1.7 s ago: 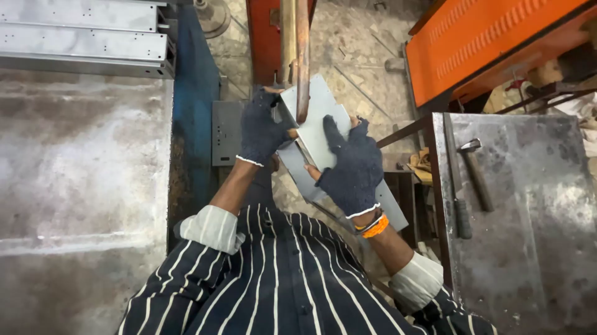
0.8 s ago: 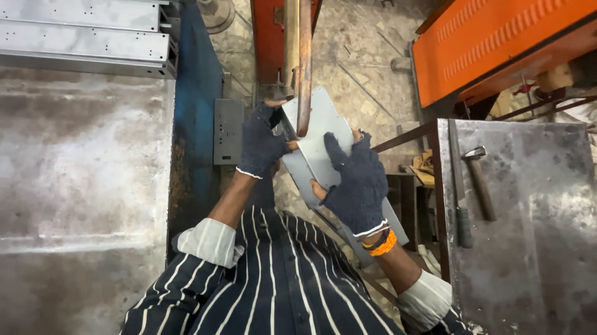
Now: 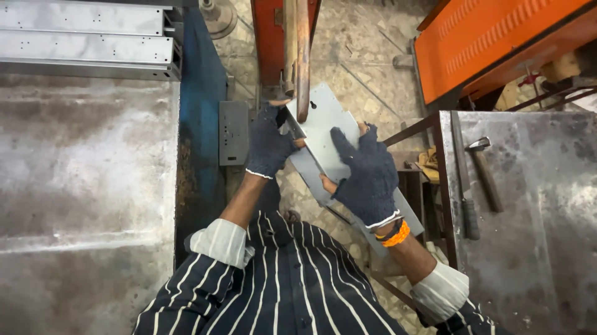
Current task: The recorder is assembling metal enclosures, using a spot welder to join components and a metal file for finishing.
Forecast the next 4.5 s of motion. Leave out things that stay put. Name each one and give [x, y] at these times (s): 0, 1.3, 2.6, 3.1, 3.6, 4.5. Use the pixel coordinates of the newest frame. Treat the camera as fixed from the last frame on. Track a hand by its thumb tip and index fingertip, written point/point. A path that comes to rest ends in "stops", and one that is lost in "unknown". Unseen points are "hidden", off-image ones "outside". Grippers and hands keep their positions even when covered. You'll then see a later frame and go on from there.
grey sheet-metal enclosure frame: [345, 167] [358, 156] [341, 188] [347, 201] [341, 237] [372, 250]
left hand: [312, 139]/[290, 105] [315, 146]/[276, 102] [309, 154]/[292, 101] [307, 168]/[293, 128] [279, 180]/[283, 168] [290, 209]/[287, 206]
right hand: [323, 180]/[335, 128] [339, 172]/[340, 127] [313, 188]/[349, 132] [314, 190]/[359, 136] [302, 219]/[334, 168] [334, 241]/[364, 189]

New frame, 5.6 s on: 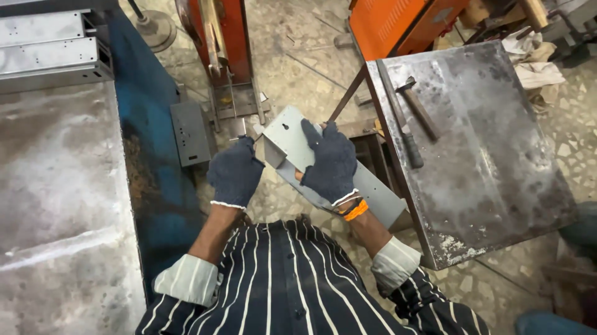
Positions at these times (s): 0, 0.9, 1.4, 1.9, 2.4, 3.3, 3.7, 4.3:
grey sheet-metal enclosure frame: [328, 172] [316, 155] [301, 146] [186, 133] [183, 133] [194, 202] [196, 212] [175, 157]
small flat metal strip: hidden hidden hidden hidden [213, 112] [190, 129] [189, 132] [150, 90]
left hand: [254, 155]/[251, 149] [236, 119]/[245, 125] [236, 104]/[240, 115] [256, 130]/[252, 125] [203, 131]/[198, 116] [181, 136]/[192, 159] [185, 141]/[198, 162] [143, 99]/[161, 120]
right hand: [299, 174]/[304, 121] [357, 177]/[402, 100] [398, 173]/[432, 94] [259, 159]/[268, 128] [242, 164]/[262, 160] [283, 184]/[285, 173] [281, 183]/[278, 153] [222, 143]/[235, 87]

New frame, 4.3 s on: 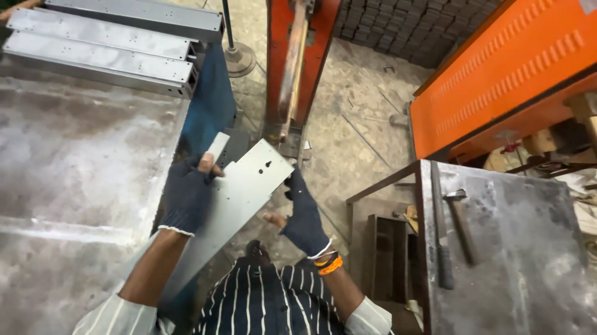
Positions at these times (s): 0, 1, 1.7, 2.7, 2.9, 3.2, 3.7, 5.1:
grey sheet-metal enclosure frame: [215, 216] [228, 168] [225, 167] [228, 168] stops
small flat metal strip: [216, 147] [226, 108] [239, 151] [295, 121] [293, 120] [294, 120] [295, 120] [286, 116]
left hand: [207, 155]/[215, 175] [220, 113]/[226, 129] [241, 155]/[236, 152] [240, 131]/[239, 116] [240, 132]/[239, 116] [240, 128]/[240, 113] [243, 124]/[243, 109] [242, 125]/[242, 115]
right hand: [262, 215]/[292, 164] [264, 158]/[294, 114] [247, 159]/[249, 154] [301, 129]/[301, 121] [301, 129]/[301, 121] [303, 131]/[299, 119] [303, 131]/[302, 119] [291, 115]/[287, 109]

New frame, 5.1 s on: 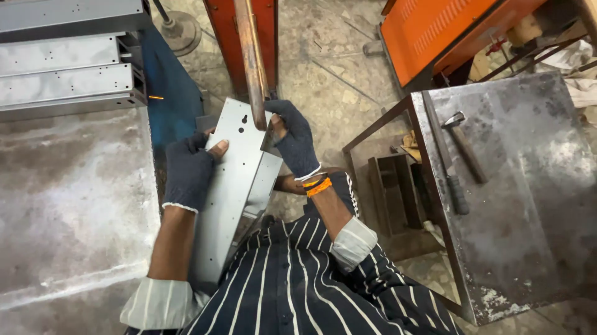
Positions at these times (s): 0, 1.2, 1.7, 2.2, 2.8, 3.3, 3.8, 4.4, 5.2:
grey sheet-metal enclosure frame: [231, 191] [227, 198] [224, 199] [228, 189] [230, 186] [219, 188] [190, 182] [198, 192] [258, 248]
left hand: [224, 143]/[219, 131] [225, 152]/[219, 137] [223, 156]/[214, 143] [226, 140]/[220, 128] [226, 140]/[221, 134] [225, 143]/[217, 136] [224, 129]/[210, 134] [221, 131]/[207, 151] [295, 203]/[293, 186]
right hand: [274, 114]/[266, 109] [258, 163]/[269, 120] [255, 165]/[269, 128] [257, 149]/[269, 108] [263, 147]/[274, 111] [263, 157]/[278, 122] [264, 168]/[277, 137] [284, 156]/[284, 138] [328, 186]/[320, 175]

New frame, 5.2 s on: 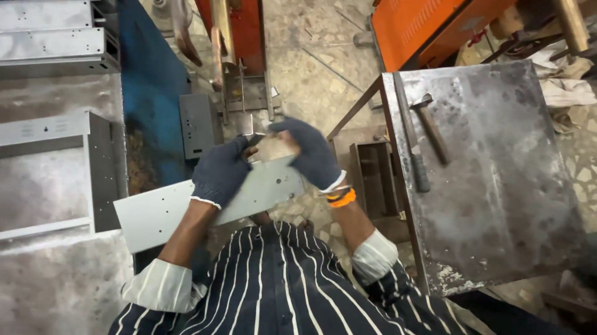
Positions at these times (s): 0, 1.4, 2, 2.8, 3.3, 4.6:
grey sheet-metal enclosure frame: [210, 203] outside outside [517, 126] stops
grey sheet-metal enclosure frame: [51, 177] [51, 177] [51, 177] [51, 177] [51, 177] [141, 190]
small metal bracket strip: [254, 138] [344, 208] [338, 176] [192, 171] [104, 163] hidden
left hand: [249, 158]/[250, 142] [356, 210]/[357, 204] [351, 184]/[351, 190] [201, 171]/[205, 172] [108, 161]/[110, 167] [240, 166]/[242, 161]
right hand: [281, 140]/[273, 128] [594, 94]/outside [594, 117]/outside [243, 172]/[239, 155] [189, 181]/[187, 169] [247, 142]/[233, 149]

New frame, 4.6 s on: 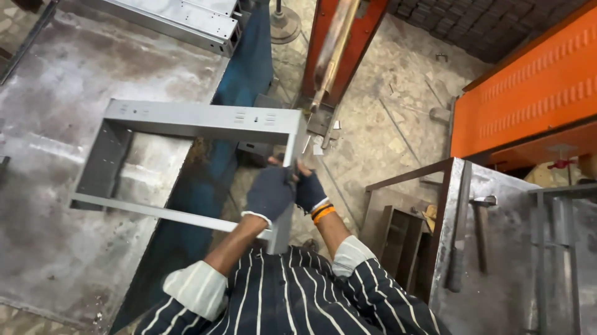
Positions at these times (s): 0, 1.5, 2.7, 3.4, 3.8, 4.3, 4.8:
grey sheet-metal enclosure frame: [191, 163] [347, 252] [296, 104] [308, 100] [310, 99] [311, 103] [305, 112]
small metal bracket strip: hidden [319, 190] [303, 103] [314, 105] [315, 104] hidden hidden
left hand: [288, 181]/[291, 178] [327, 197]/[335, 198] [298, 109]/[291, 108] [312, 108]/[320, 100] [329, 121]/[322, 100] stops
right hand: [300, 162]/[285, 163] [353, 170]/[342, 155] [321, 171]/[350, 117] [323, 173]/[352, 119] [321, 171]/[352, 120] [321, 168]/[352, 120] [321, 164]/[354, 122]

